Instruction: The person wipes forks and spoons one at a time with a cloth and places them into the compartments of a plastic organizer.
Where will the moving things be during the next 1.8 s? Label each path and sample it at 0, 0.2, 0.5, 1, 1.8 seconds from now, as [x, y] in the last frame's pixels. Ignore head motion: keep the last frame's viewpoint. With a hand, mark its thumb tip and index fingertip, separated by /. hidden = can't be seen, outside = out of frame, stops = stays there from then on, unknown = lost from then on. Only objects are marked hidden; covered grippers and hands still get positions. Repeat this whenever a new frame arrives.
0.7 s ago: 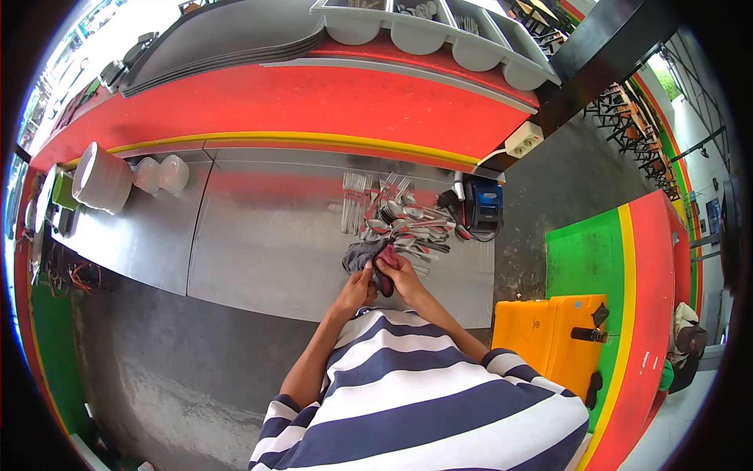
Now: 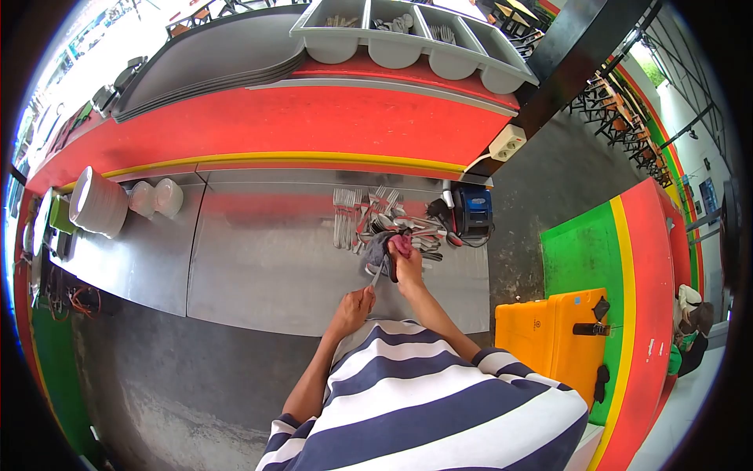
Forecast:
gray and maroon cloth: [386, 251] [391, 243] [404, 234] [369, 264] [370, 292]
metal fork: [378, 273] [377, 272] [368, 270] [367, 281] [342, 239]
left hand: [371, 287]/[366, 306] [369, 286]/[365, 306] [360, 285]/[362, 304] [368, 287]/[363, 296] [349, 250]/[352, 257]
right hand: [390, 244]/[391, 242] [392, 237]/[394, 241] [417, 222]/[415, 220] [372, 256]/[372, 258] [367, 290]/[370, 289]

